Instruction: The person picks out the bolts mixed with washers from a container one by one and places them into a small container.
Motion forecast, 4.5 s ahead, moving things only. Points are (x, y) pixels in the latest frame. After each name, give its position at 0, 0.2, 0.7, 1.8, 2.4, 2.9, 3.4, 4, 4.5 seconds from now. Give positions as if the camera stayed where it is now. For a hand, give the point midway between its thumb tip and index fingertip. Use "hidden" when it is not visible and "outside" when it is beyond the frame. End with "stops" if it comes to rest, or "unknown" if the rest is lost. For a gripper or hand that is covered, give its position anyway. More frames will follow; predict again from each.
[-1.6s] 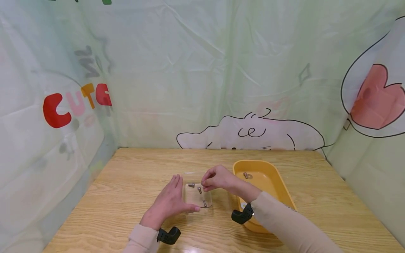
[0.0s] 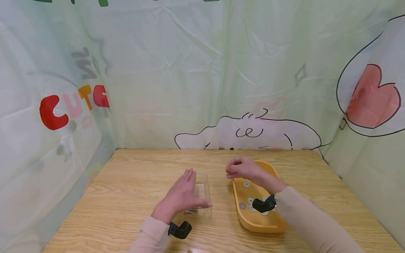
left hand: (212, 185) (218, 185) (230, 186) (251, 196) (250, 196) (251, 196) (251, 196) (247, 194) (238, 191)
right hand: (236, 168) (241, 167) (249, 167) (252, 172) (248, 175) (243, 178) (243, 178) (244, 173) (242, 170)

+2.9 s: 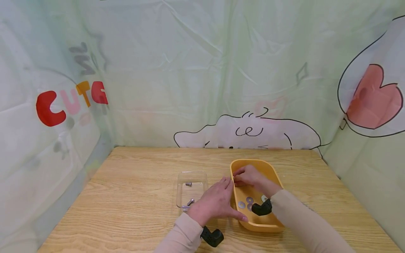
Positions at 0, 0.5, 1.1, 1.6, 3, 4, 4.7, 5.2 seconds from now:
silver bolt: hidden hidden (235, 177) (234, 173) (211, 176) (196, 184) (193, 187) (190, 189)
left hand: (250, 196) (250, 196) (247, 194) (237, 190) unknown
right hand: (242, 177) (242, 177) (243, 172) (242, 169) (219, 175) (205, 181) (201, 186) (199, 189)

